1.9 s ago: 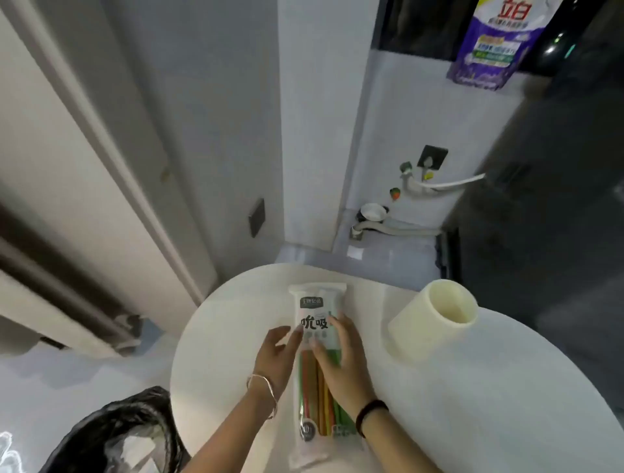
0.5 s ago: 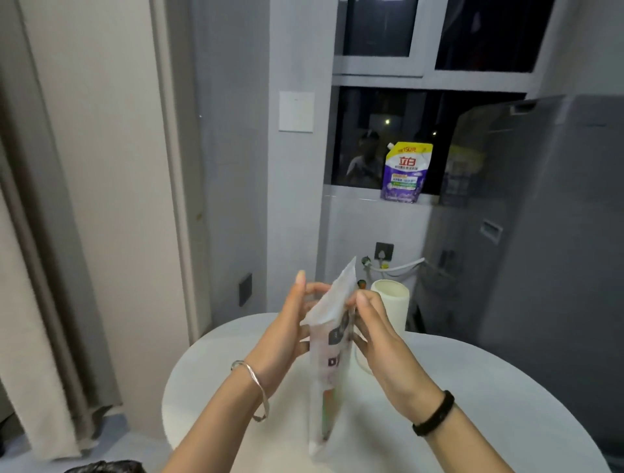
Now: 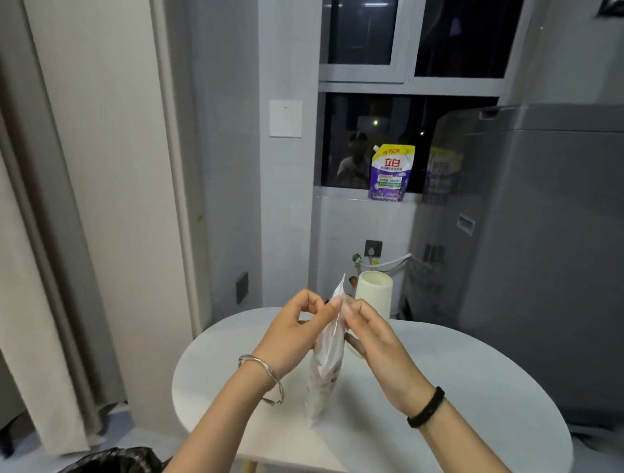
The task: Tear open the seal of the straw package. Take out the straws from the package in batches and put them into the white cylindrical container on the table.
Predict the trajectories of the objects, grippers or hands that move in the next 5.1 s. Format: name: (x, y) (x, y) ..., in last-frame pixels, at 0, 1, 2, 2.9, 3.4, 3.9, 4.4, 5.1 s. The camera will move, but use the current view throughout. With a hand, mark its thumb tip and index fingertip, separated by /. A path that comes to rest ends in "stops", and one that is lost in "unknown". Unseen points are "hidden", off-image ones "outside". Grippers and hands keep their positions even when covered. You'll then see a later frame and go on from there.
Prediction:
plastic straw package: (328, 353) (323, 359) (327, 315) (292, 291) (277, 326) (283, 350) (293, 355) (283, 325)
bunch of mostly green and orange straws: hidden hidden hidden hidden (365, 357) (371, 335) (401, 325) (450, 246)
left hand: (340, 298)/(326, 315) (326, 308)/(325, 332) (300, 283)/(357, 314) (367, 314)/(349, 303) (330, 319)/(332, 320) (327, 327)/(330, 326) (336, 328)/(340, 329) (327, 294)/(336, 298)
right hand: (343, 308)/(334, 322) (325, 324)/(309, 319) (330, 287)/(328, 293) (377, 322)/(360, 317) (368, 327)/(366, 333) (382, 323)/(384, 327) (396, 309)/(383, 309) (439, 223)/(443, 248)

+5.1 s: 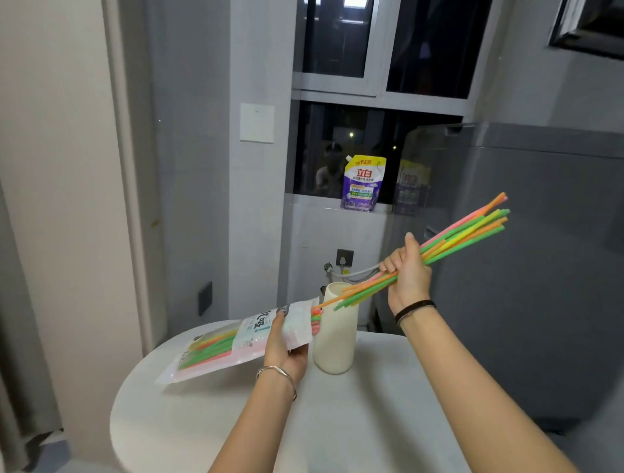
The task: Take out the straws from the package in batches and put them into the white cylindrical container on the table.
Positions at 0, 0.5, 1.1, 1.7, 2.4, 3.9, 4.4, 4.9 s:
plastic straw package: (242, 340) (253, 318) (255, 323) (246, 322) (243, 321) (249, 315) (235, 317) (215, 361)
bunch of mostly green and orange straws: (414, 258) (428, 215) (374, 236) (358, 270) (347, 287) stops
bunch of mostly pink and orange straws: hidden hidden hidden hidden hidden hidden (347, 358) (315, 356)
left hand: (290, 307)/(301, 310) (298, 291)/(300, 294) (298, 298)/(307, 302) (285, 300)/(298, 301) (282, 299)/(292, 302) (320, 348)/(299, 326) (295, 334)/(282, 321) (260, 337)/(266, 333)
right hand: (405, 234)/(408, 260) (422, 191)/(419, 214) (361, 225)/(363, 244) (337, 277)/(335, 278) (323, 298)/(351, 275) (356, 344)/(333, 336) (355, 342)/(331, 339) (326, 339)/(326, 345)

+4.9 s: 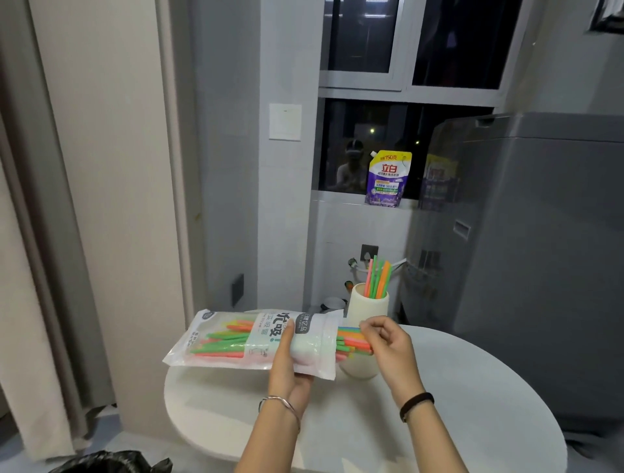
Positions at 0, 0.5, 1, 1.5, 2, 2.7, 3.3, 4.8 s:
plastic straw package: (257, 341) (259, 349) (267, 350) (274, 352) (267, 335) (276, 325) (269, 326) (265, 342)
bunch of mostly pink and orange straws: (351, 339) (361, 331) (380, 330) (406, 334) (445, 279) (418, 247) (382, 282) hidden
left hand: (299, 321)/(302, 319) (299, 325)/(304, 324) (305, 326)/(310, 324) (315, 326)/(319, 324) (305, 311)/(304, 310) (312, 305)/(311, 305) (307, 306)/(305, 306) (311, 322)/(312, 319)
right hand: (361, 324)/(361, 329) (390, 310)/(389, 315) (396, 311)/(393, 319) (380, 311)/(379, 321) (420, 264)/(417, 284) (398, 240)/(402, 261) (371, 271)/(384, 270) (358, 311)/(360, 329)

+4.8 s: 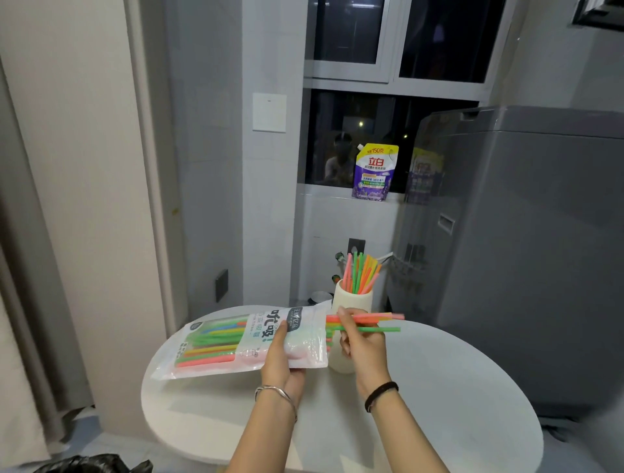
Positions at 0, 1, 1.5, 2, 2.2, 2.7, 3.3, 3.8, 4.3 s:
plastic straw package: (246, 340) (243, 329) (259, 321) (260, 321) (259, 321) (256, 322) (253, 322) (249, 323) (252, 297)
bunch of pink, orange, yellow and green straws: (353, 322) (407, 275) (439, 237) (440, 221) (423, 218) (371, 236) (359, 269) (356, 275) hidden
left hand: (293, 319)/(294, 316) (287, 307)/(285, 307) (301, 301)/(300, 300) (302, 300)/(298, 299) (301, 301)/(295, 299) (297, 301)/(293, 299) (292, 302)/(289, 302) (290, 304)/(288, 303) (310, 303)/(297, 300)
right hand: (340, 308)/(342, 326) (385, 267)/(386, 284) (423, 228)/(426, 242) (423, 211)/(425, 225) (397, 213)/(403, 228) (349, 242)/(358, 248) (362, 237)/(367, 232) (365, 243)/(362, 235) (357, 317)/(331, 309)

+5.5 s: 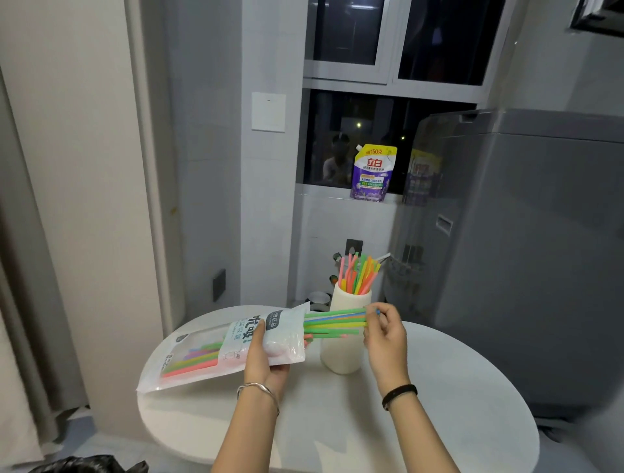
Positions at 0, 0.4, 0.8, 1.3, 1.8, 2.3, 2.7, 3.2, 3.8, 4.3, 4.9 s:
plastic straw package: (230, 346) (243, 340) (241, 339) (251, 338) (245, 333) (246, 328) (245, 328) (248, 329) (246, 327) (244, 326) (276, 282)
bunch of green, yellow, orange and blue straws: (331, 321) (344, 330) (360, 326) (378, 329) (419, 255) (433, 227) (435, 217) (388, 230) (361, 273) hidden hidden
left hand: (270, 319)/(280, 319) (286, 320)/(284, 316) (284, 320)/(285, 315) (292, 319)/(291, 315) (284, 310)/(286, 309) (284, 307)/(280, 305) (282, 308)/(279, 307) (287, 310)/(282, 308) (285, 309)/(279, 306) (282, 308)/(278, 307) (324, 312)/(311, 305)
right hand: (368, 310)/(364, 312) (350, 311)/(346, 321) (354, 310)/(351, 315) (355, 306)/(346, 322) (407, 233)/(395, 256) (428, 206)/(411, 229) (431, 198)/(413, 222) (375, 217)/(374, 239) (353, 241)/(369, 226) (360, 252)/(358, 241) (343, 332)/(332, 319)

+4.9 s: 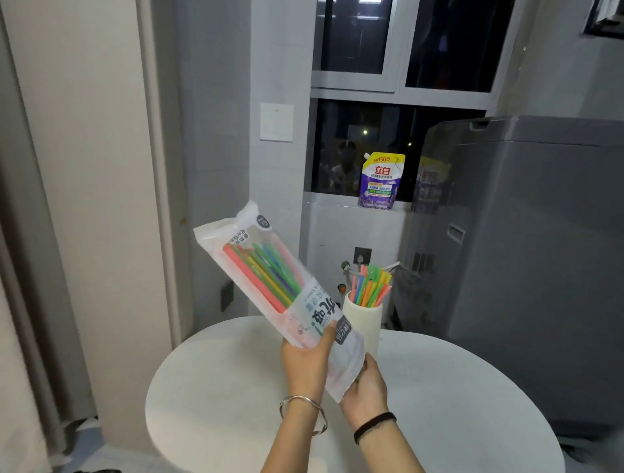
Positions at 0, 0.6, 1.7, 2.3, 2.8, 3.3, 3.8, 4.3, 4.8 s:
plastic straw package: (285, 295) (228, 349) (253, 354) (264, 347) (260, 343) (262, 342) (256, 340) (255, 340) (249, 338)
bunch of green, pink and blue straws: hidden (337, 348) (383, 348) (398, 351) (449, 288) (447, 244) (409, 241) (380, 272) (365, 292)
left hand: (334, 325)/(321, 318) (279, 329)/(273, 331) (300, 334)/(291, 335) (310, 338)/(302, 333) (300, 327)/(294, 326) (302, 325)/(295, 322) (297, 324)/(289, 322) (294, 325)/(290, 322) (292, 322)/(286, 321)
right hand: (354, 346)/(342, 333) (367, 330)/(367, 352) (372, 328)/(361, 344) (365, 327)/(350, 337) (422, 270)/(414, 287) (427, 229)/(418, 253) (391, 229)/(392, 256) (354, 265)/(364, 265) (359, 267)/(360, 251)

